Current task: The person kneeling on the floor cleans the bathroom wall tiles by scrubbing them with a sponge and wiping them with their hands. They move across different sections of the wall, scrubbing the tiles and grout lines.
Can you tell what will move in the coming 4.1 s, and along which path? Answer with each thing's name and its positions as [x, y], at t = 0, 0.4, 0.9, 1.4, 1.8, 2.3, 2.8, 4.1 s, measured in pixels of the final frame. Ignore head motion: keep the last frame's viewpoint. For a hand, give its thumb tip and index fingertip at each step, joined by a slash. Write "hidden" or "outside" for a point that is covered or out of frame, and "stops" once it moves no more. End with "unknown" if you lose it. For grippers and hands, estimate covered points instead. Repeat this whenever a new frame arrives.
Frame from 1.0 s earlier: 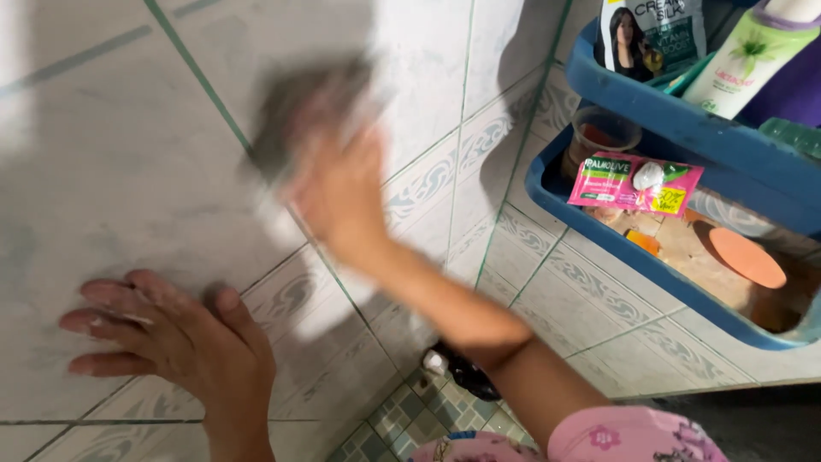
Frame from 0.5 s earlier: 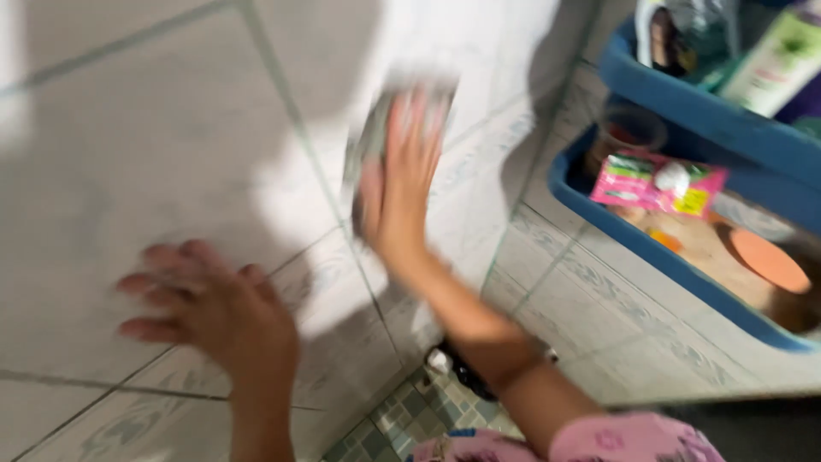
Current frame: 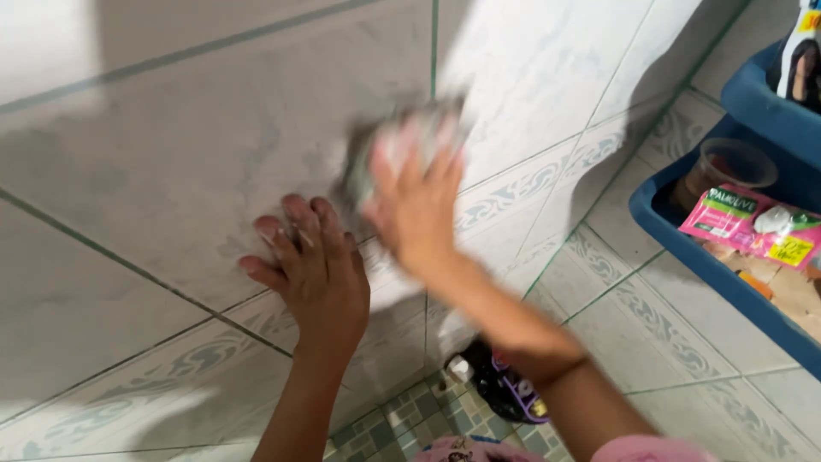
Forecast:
gray scouring sponge: [400, 154] [399, 63] [480, 11] [463, 158] [406, 206] [8, 190] [185, 72] outside
left hand: [340, 239]/[319, 206] [327, 227]/[310, 197] [337, 221]/[315, 180] [363, 231]/[336, 181] [431, 264]/[412, 218] [166, 210]/[73, 170] [290, 117]/[287, 46] [319, 22]/outside
right hand: [409, 182]/[415, 146] [386, 150]/[434, 88] [424, 67]/[454, 8] [442, 166]/[481, 121] [424, 254]/[410, 207] [444, 262]/[457, 230] [384, 269]/[416, 219] [355, 251]/[396, 203]

